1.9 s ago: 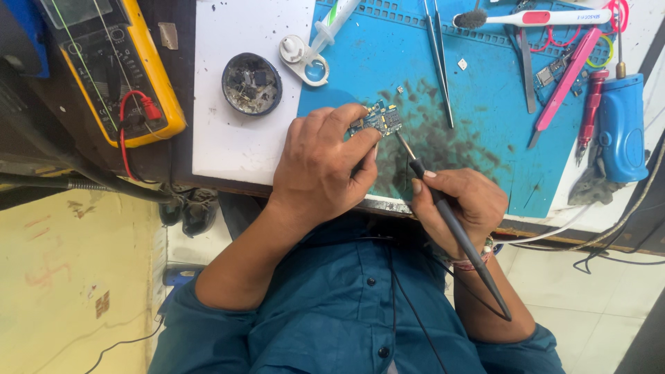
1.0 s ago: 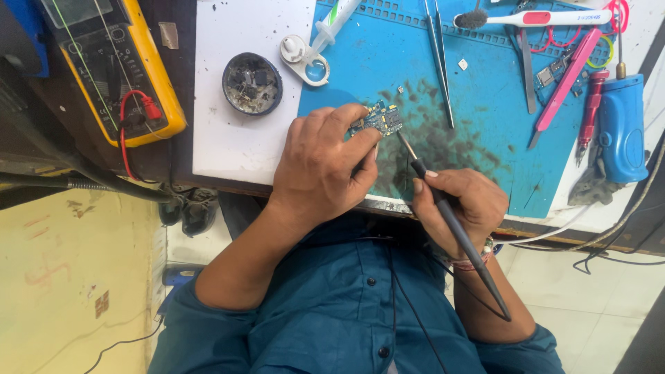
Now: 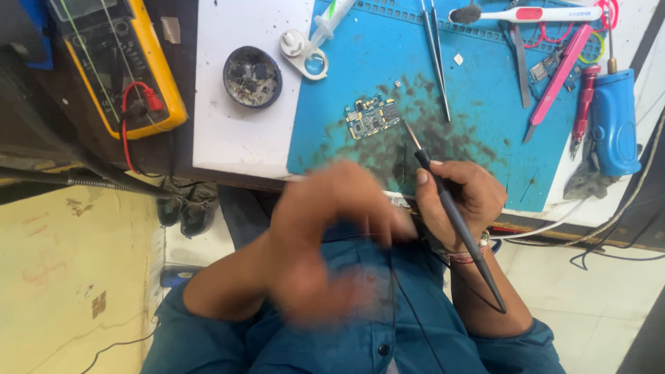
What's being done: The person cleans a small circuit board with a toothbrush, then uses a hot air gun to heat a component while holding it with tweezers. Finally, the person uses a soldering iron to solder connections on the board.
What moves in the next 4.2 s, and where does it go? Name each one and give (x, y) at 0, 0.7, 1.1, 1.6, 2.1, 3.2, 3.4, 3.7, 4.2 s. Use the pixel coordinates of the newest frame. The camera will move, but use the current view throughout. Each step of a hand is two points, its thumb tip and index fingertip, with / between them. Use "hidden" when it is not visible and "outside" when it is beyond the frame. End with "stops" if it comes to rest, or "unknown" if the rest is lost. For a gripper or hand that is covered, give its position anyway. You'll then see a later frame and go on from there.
left hand: (370, 258)/(385, 220) outside outside outside outside (361, 136)/(381, 109) (362, 140)/(374, 116) (369, 150)/(374, 128) (369, 150)/(374, 126)
right hand: (425, 169)/(438, 167) (425, 168)/(439, 166) (424, 170)/(438, 168) (423, 170)/(436, 167) (424, 168)/(438, 166) (420, 177)/(433, 174) (417, 178)/(429, 174) stops

